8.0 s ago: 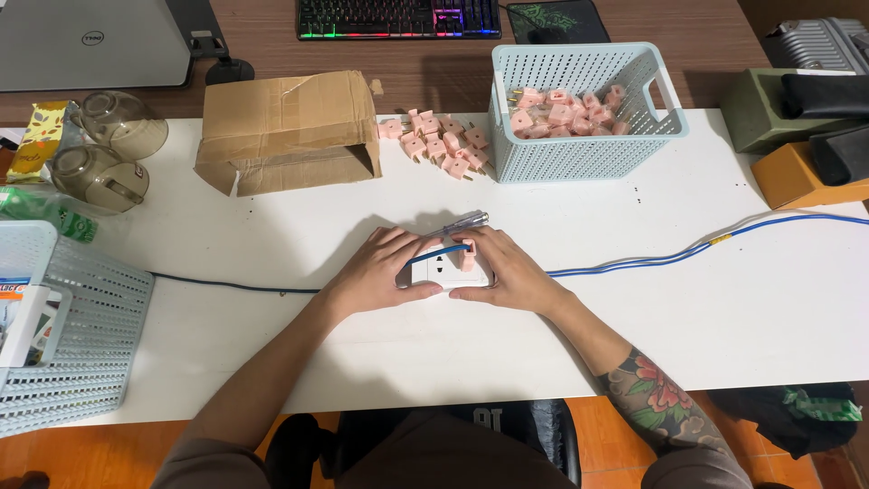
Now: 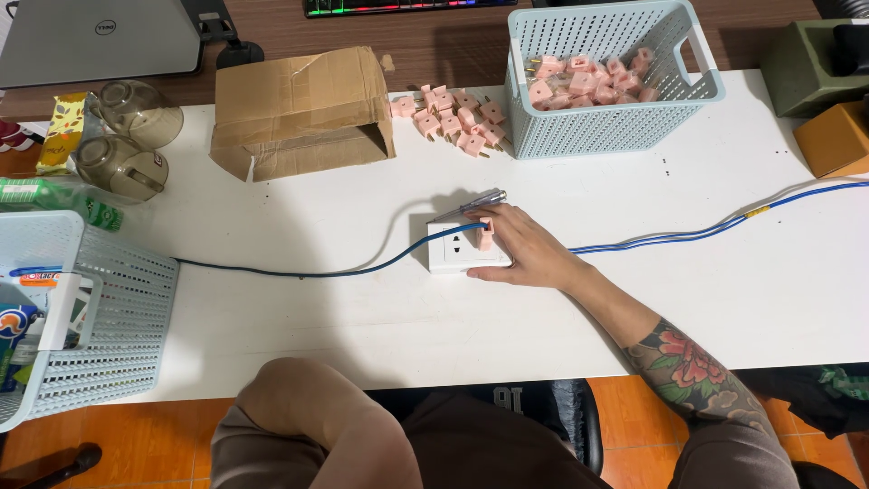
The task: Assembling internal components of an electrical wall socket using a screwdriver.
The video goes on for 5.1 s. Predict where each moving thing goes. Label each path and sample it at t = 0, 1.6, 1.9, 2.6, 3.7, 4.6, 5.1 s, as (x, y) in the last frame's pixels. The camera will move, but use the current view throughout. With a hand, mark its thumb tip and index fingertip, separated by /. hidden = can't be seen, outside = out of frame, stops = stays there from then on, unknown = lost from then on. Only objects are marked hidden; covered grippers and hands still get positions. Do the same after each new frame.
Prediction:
white wall socket box with blue wires: (468, 246) (467, 246) (466, 246) (474, 244) (470, 224) (472, 144) (458, 153)
pink plug with blue cord: (485, 232) (485, 232) (485, 232) (485, 232) (479, 227) (457, 198) (433, 216)
right hand: (469, 276)/(468, 220) (468, 277)/(466, 220) (467, 276)/(466, 221) (475, 274)/(473, 218) (468, 256)/(467, 199) (471, 178)/(475, 130) (456, 181)/(453, 133)

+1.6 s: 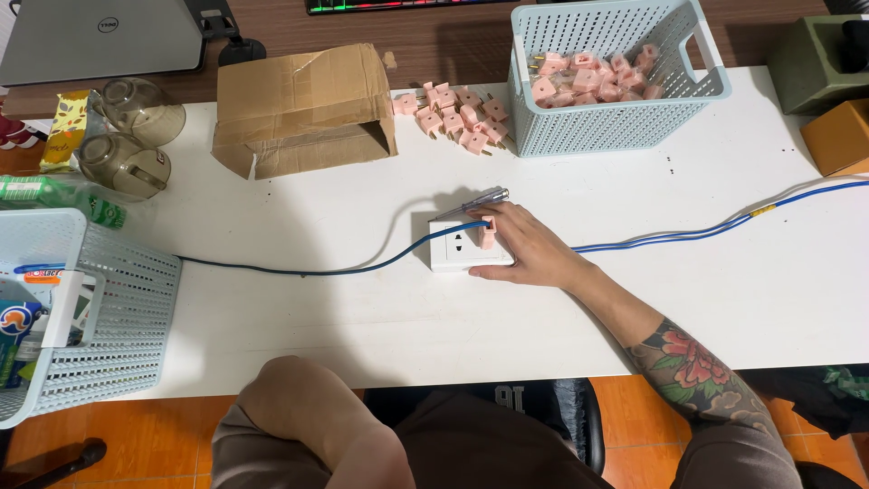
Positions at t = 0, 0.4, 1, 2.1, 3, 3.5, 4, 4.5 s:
white wall socket box with blue wires: (471, 243) (470, 243) (478, 241) (474, 222) (477, 141) (462, 150) (459, 159) (459, 159)
pink plug with blue cord: (487, 231) (487, 231) (487, 231) (484, 224) (461, 194) (437, 213) (435, 208) (426, 194)
right hand: (472, 274)/(470, 217) (471, 273)/(470, 218) (479, 270)/(478, 215) (472, 253)/(472, 196) (475, 175)/(480, 126) (460, 178)/(458, 129) (464, 194)/(465, 154) (493, 192)/(497, 188)

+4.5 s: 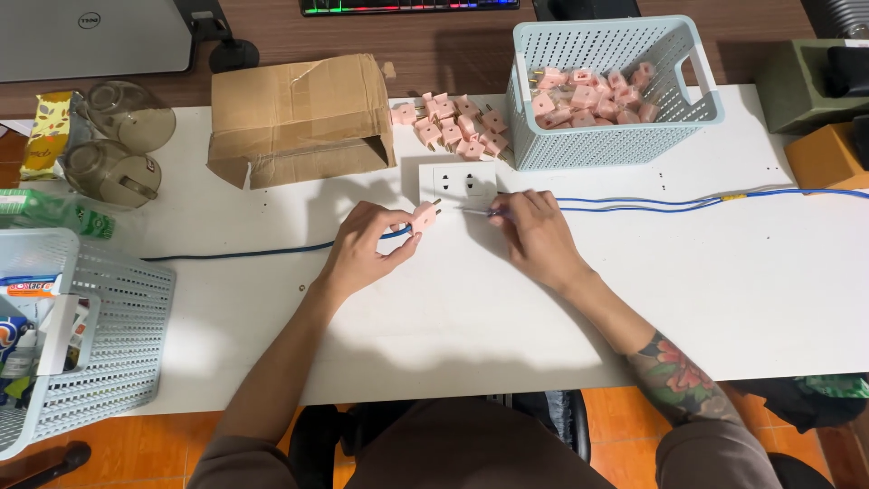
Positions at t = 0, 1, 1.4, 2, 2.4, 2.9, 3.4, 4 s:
pink plug with blue cord: (424, 217) (451, 240) (449, 239) (432, 232) (442, 239) (457, 261) stops
clear-handled tester screwdriver: (483, 212) (472, 240) (467, 249) (469, 234) (498, 201) (479, 237) (476, 240) (473, 241)
left hand: (413, 236)/(412, 220) (433, 248)/(441, 225) (436, 249)/(447, 225) (431, 240)/(437, 221) (447, 255)/(450, 228) (459, 272)/(456, 253) stops
right hand: (491, 219)/(494, 214) (464, 248)/(480, 245) (463, 250)/(475, 243) (464, 248)/(462, 225) (496, 213)/(514, 204) (485, 240)/(484, 209) (475, 249)/(482, 225) (472, 248)/(479, 224)

